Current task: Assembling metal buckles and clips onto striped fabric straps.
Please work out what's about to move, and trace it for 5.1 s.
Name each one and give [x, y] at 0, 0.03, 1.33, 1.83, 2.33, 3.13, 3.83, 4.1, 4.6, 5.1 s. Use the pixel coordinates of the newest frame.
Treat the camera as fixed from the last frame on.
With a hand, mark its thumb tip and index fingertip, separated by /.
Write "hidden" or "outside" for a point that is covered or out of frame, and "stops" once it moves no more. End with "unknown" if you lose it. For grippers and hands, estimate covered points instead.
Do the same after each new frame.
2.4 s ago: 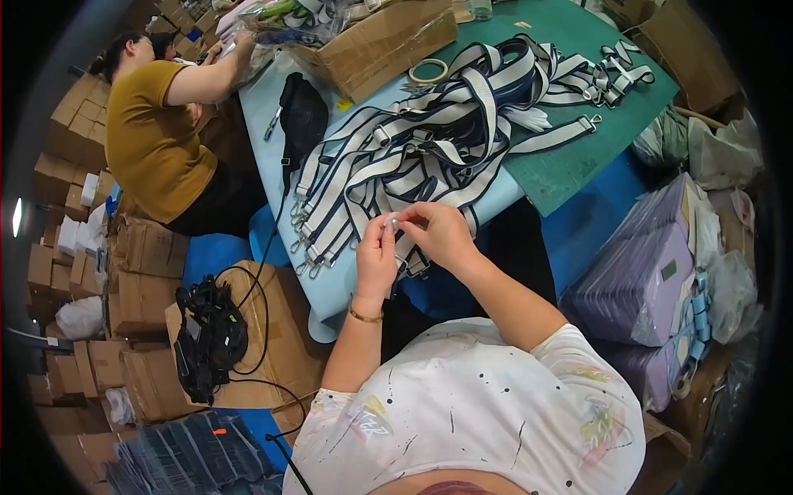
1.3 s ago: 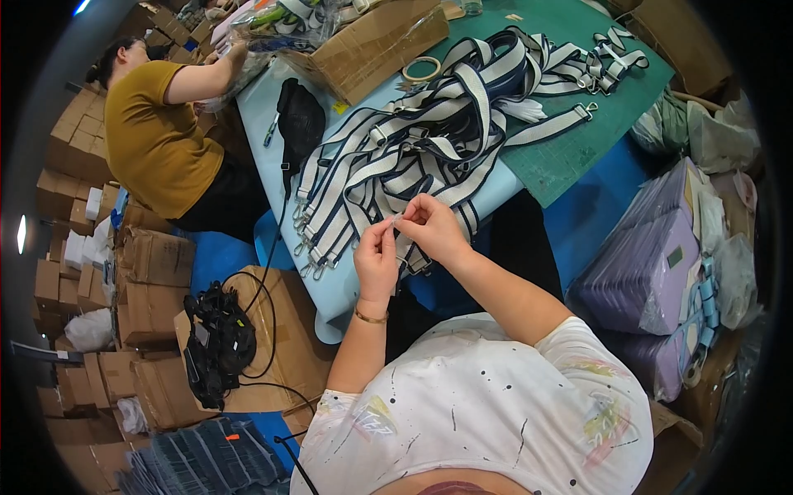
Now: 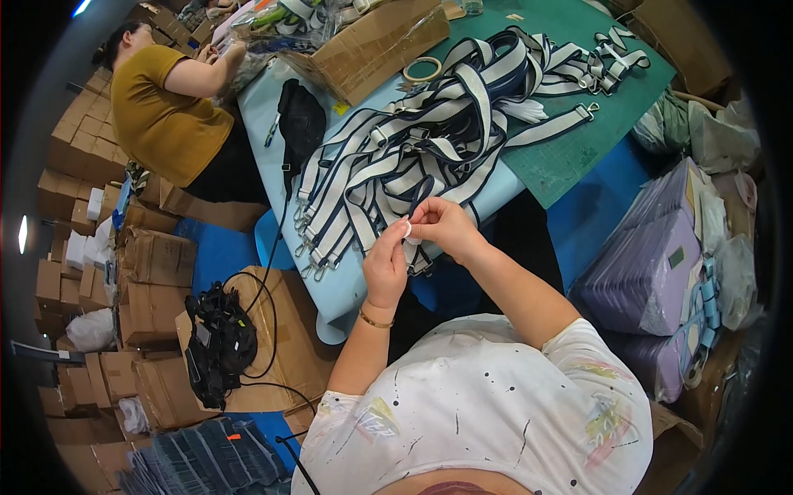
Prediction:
left hand: [398, 235]/[401, 222] [398, 235]/[402, 222] [404, 237]/[403, 226] [401, 235]/[398, 224] [402, 241]/[403, 233] [403, 241]/[407, 229] [406, 240]/[407, 230] [402, 239]/[403, 228] [409, 244]/[410, 238] [402, 243]/[398, 239]
right hand: [407, 230]/[412, 221] [407, 230]/[412, 221] [413, 226]/[426, 217] [410, 229]/[416, 217] [411, 230]/[424, 220] [410, 228]/[407, 224] [414, 229]/[418, 221] [417, 229]/[422, 218] [416, 232]/[428, 221] [412, 235]/[421, 223]

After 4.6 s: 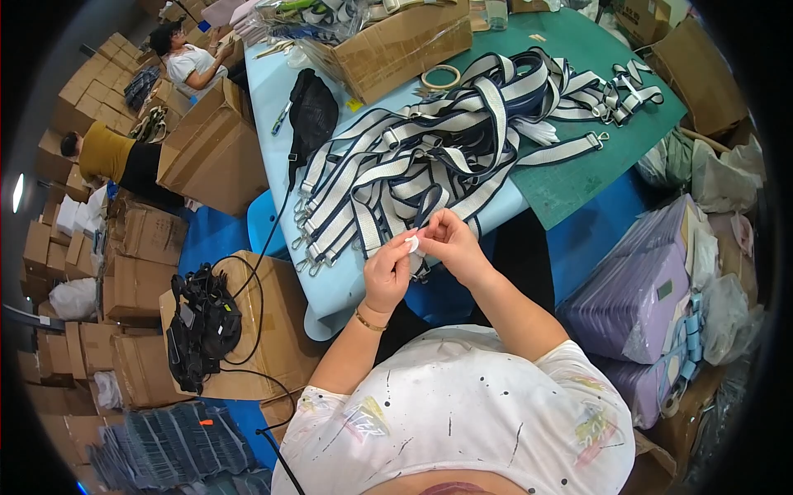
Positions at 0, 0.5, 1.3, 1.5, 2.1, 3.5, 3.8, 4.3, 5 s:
small white paper strip: [411, 244] [406, 239] [406, 237] [406, 239] [416, 242] [410, 235] [412, 214] [407, 220] [408, 230]
left hand: [409, 248]/[411, 242] [402, 246]/[398, 241] [400, 246]/[400, 242] [398, 249]/[396, 244] [399, 242]/[396, 237] [396, 236]/[397, 231] [400, 220]/[401, 213] [390, 222]/[387, 213] [393, 230]/[393, 225]
right hand: [418, 236]/[431, 227] [413, 239]/[424, 228] [416, 235]/[429, 227] [413, 238]/[419, 229] [408, 227]/[413, 209] [396, 215]/[405, 198] [404, 194]/[420, 178] [395, 199]/[404, 178] [395, 214]/[392, 196]

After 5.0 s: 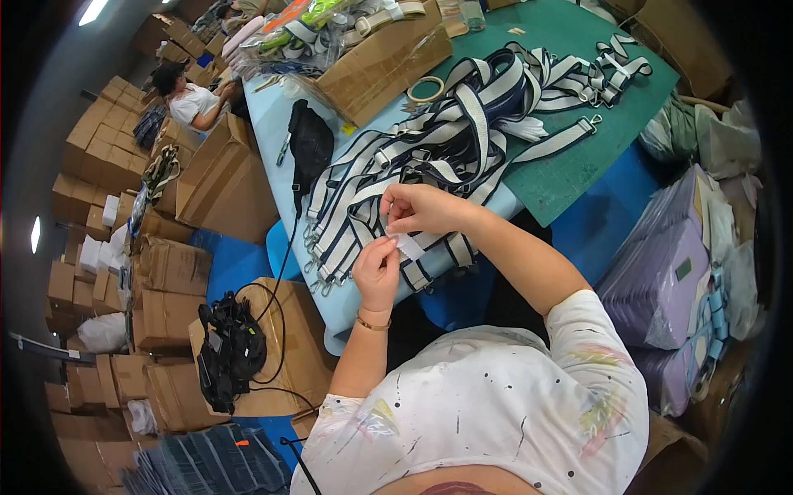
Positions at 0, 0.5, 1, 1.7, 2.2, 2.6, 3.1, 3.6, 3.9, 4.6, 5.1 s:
small white paper strip: [408, 245] [407, 241] [413, 248] [410, 240] [425, 242] [427, 231] [423, 241] [417, 235] [418, 236] [420, 244] [418, 235]
left hand: [394, 246]/[393, 242] [392, 245]/[386, 235] [404, 245]/[409, 238] [402, 242]/[392, 222] [415, 233]/[406, 212] [419, 243]/[417, 234] [415, 233]/[397, 209] [408, 243]/[408, 234] [412, 249]/[408, 236] [417, 237]/[406, 213] [412, 249]/[412, 235]
right hand: [392, 231]/[388, 214] [391, 226]/[394, 207] [391, 230]/[389, 214] [399, 222]/[396, 200] [405, 225]/[401, 209] [413, 213]/[416, 198] [402, 229]/[401, 209] [400, 217]/[402, 199] [401, 217]/[404, 198] [394, 221]/[398, 206] [400, 209]/[408, 197]

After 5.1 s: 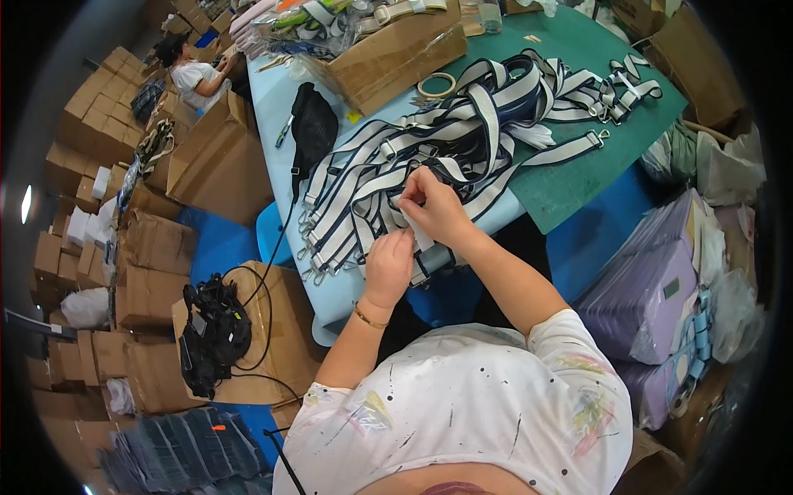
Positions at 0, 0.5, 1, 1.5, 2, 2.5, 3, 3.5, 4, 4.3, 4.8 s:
small white paper strip: [418, 230] [418, 242] [411, 225] [403, 237] [392, 218] [406, 238] [412, 240] [392, 251] [397, 229] [382, 243] [396, 244]
left hand: [409, 244]/[411, 230] [416, 230]/[409, 213] [422, 242]/[409, 235] [413, 232]/[408, 233] [410, 232]/[408, 229] [408, 244]/[410, 238] [410, 247]/[408, 236] [413, 254]/[413, 242] [414, 246]/[404, 242] [409, 241]/[405, 229] [410, 257]/[410, 248]
right hand: [401, 203]/[411, 191] [384, 226]/[387, 211] [395, 203]/[406, 192] [381, 214]/[387, 204] [411, 205]/[419, 193] [429, 252]/[423, 250] [417, 242]/[425, 231] [399, 250]/[402, 244] [390, 219]/[395, 220] [383, 246]/[390, 242] [435, 243]/[436, 239]

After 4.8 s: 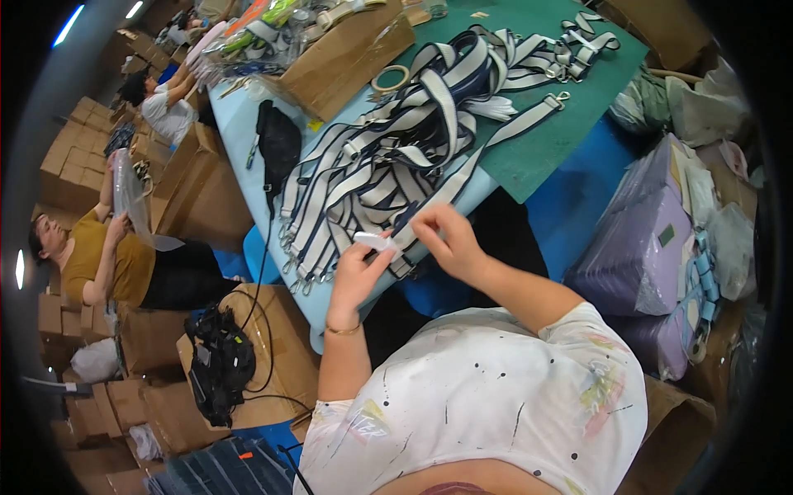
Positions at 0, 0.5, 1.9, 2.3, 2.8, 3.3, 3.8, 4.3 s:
navy and white striped strap with metal clips: [404, 245] [423, 242] [719, 79] hidden [582, 55] [569, 61] [554, 56] [554, 56]
small white paper strip: [374, 241] [399, 258] hidden hidden [579, 24] [549, 41] [538, 42] [538, 42]
left hand: [391, 252]/[390, 243] [403, 272]/[404, 255] [344, 254]/[334, 240] [337, 262]/[329, 251] [338, 266]/[332, 258] [338, 267]/[334, 262] [342, 260]/[339, 256] [348, 257]/[344, 252]

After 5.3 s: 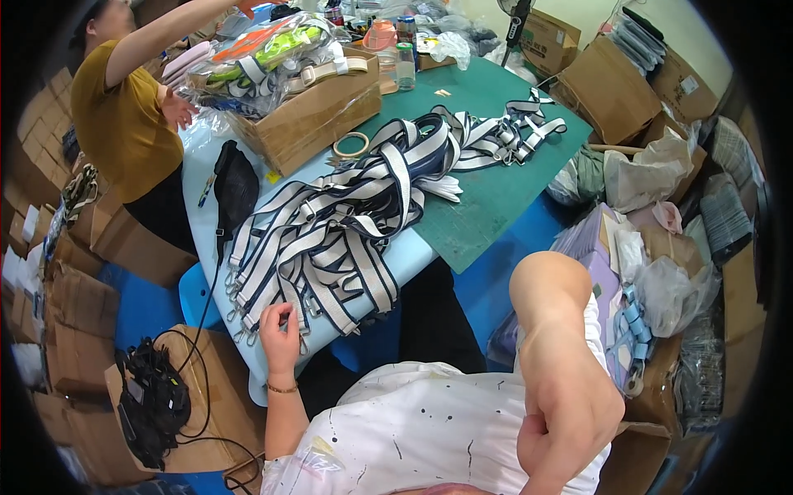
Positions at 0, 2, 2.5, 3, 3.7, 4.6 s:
navy and white striped strap with metal clips: [290, 287] [290, 287] [290, 287] [290, 287] [290, 287] [337, 289]
left hand: [294, 311]/[291, 307] [342, 410]/[334, 406] [347, 412]/[339, 418] [346, 410]/[339, 415] [341, 370]/[331, 367] [334, 313]/[314, 291]
right hand: [554, 478]/[532, 430] [402, 331]/[413, 341] [388, 346]/[404, 349] [387, 358]/[389, 354] [419, 357]/[419, 354] [336, 311]/[340, 296]

